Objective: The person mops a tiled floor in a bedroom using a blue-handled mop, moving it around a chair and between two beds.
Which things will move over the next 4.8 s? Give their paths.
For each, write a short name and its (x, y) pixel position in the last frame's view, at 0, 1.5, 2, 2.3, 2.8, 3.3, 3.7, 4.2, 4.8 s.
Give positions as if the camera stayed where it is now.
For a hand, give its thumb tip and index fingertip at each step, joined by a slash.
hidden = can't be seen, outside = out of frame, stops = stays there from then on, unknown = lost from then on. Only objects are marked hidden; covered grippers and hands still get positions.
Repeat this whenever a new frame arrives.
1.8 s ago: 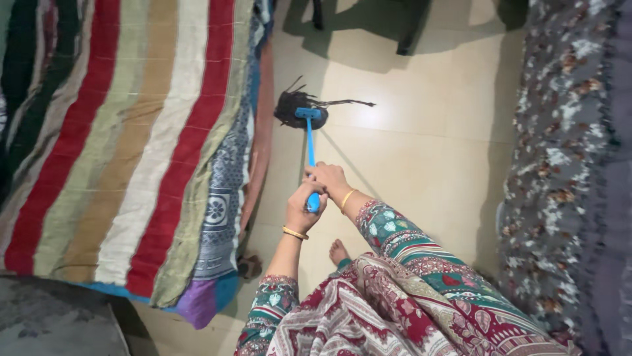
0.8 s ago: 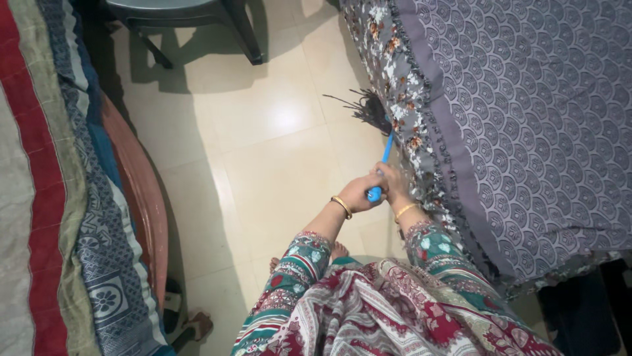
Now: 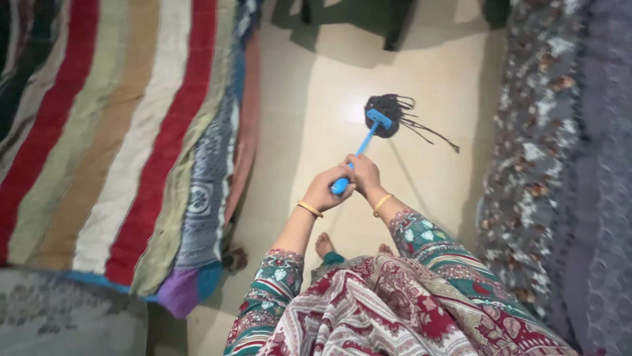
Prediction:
blue-handled string mop: (367, 140) (445, 89) (504, 124) (464, 115) (326, 137) (275, 186) (332, 165) (462, 166) (431, 183)
left hand: (354, 189)/(352, 180) (465, 158)/(459, 137) (480, 185)/(486, 165) (446, 177)/(448, 159) (342, 206)/(334, 185) (319, 231)/(307, 214) (368, 220)/(363, 206) (476, 231)/(477, 215) (415, 243)/(412, 229)
right hand: (341, 165)/(347, 165) (433, 132)/(436, 130) (475, 152)/(472, 155) (434, 146)/(436, 147) (320, 173)/(325, 173) (293, 217)/(294, 213) (337, 199)/(342, 197) (443, 200)/(447, 200) (397, 211)/(404, 213)

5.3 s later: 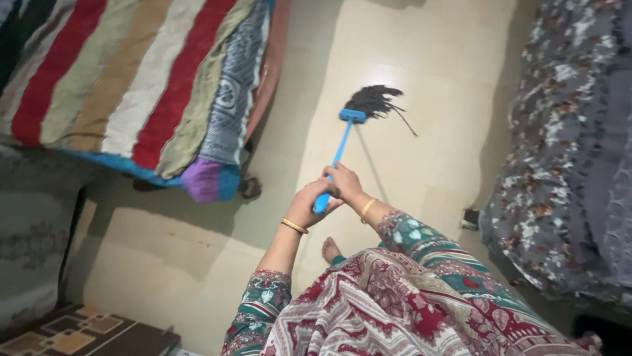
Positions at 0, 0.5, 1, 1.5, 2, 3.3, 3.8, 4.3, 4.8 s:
blue-handled string mop: (342, 144) (290, 161) (414, 146) (502, 166) (393, 183) (411, 196) (467, 198) (353, 224) (255, 244)
left hand: (342, 205)/(335, 193) (318, 211)/(308, 199) (424, 204)/(425, 194) (490, 214)/(494, 204) (380, 239)/(380, 231) (419, 255)/(426, 246) (454, 254)/(461, 241) (348, 287)/(344, 277) (287, 300)/(275, 288)
right hand: (322, 181)/(327, 177) (298, 197)/(298, 193) (397, 182)/(400, 182) (470, 190)/(470, 190) (368, 210)/(369, 207) (401, 227)/(400, 225) (438, 222)/(439, 221) (339, 250)/(339, 243) (275, 271)/(269, 269)

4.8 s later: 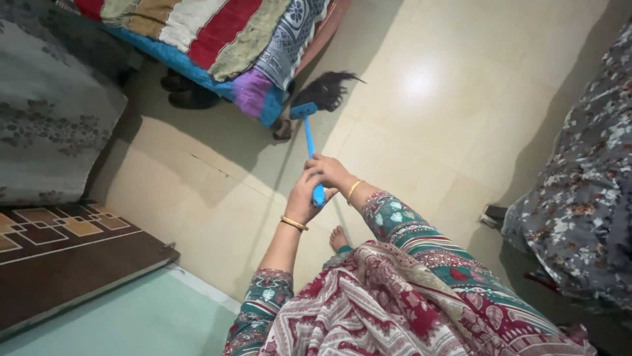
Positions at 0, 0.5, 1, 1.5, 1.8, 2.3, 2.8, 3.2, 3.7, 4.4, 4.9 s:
blue-handled string mop: (309, 138) (384, 87) (549, 60) (580, 125) (519, 119) (372, 128) (334, 157) (410, 156) (516, 183) (373, 186) (302, 200)
left hand: (336, 194)/(326, 180) (421, 136)/(420, 119) (553, 125)/(561, 114) (549, 174)/(554, 167) (489, 167)/(496, 159) (370, 184)/(370, 176) (367, 210)/(356, 204) (435, 217)/(428, 206) (507, 228)/(507, 220) (362, 228)/(360, 220) (325, 250)/(314, 245)
right hand: (314, 179)/(309, 175) (387, 127)/(386, 124) (522, 106)/(518, 106) (534, 155)/(532, 154) (478, 148)/(478, 147) (354, 162)/(357, 160) (342, 193)/(340, 188) (407, 195)/(405, 191) (486, 206)/(485, 203) (355, 205)/(356, 201) (312, 225)/(307, 219)

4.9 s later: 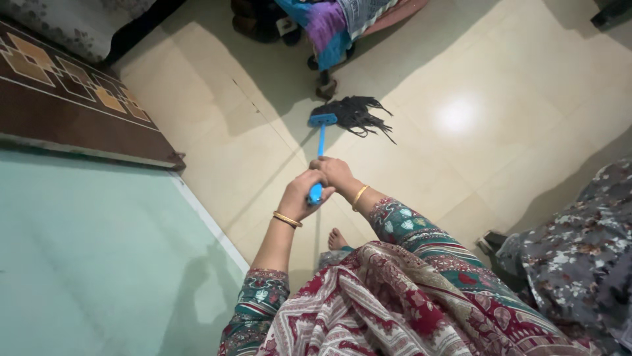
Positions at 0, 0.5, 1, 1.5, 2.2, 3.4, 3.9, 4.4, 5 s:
blue-handled string mop: (321, 143) (430, 144) (510, 175) (439, 129) (355, 145) (262, 163) (245, 129) (242, 89) (228, 91)
left hand: (332, 191)/(324, 183) (444, 192)/(443, 179) (501, 211)/(504, 203) (433, 169)/(435, 159) (378, 194)/(371, 190) (301, 205)/(291, 189) (291, 171)/(286, 156) (283, 151)/(266, 138) (267, 168)/(257, 157)
right hand: (316, 175)/(313, 169) (417, 178)/(416, 170) (484, 195)/(484, 189) (416, 150)/(414, 148) (355, 178)/(353, 175) (304, 183)/(302, 184) (288, 172)/(291, 166) (292, 115)/(294, 115) (293, 105)/(291, 91)

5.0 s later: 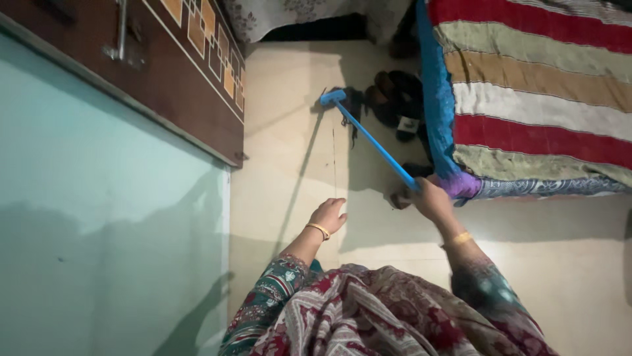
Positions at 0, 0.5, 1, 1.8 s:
blue-handled string mop: (371, 139) (362, 143) (329, 105) (343, 142)
left hand: (345, 215)/(343, 199) (332, 209)/(335, 193) (309, 206)/(306, 192) (343, 193)/(341, 177)
right hand: (410, 193)/(416, 182) (386, 200)/(393, 190) (355, 148)/(356, 143) (384, 214)/(382, 194)

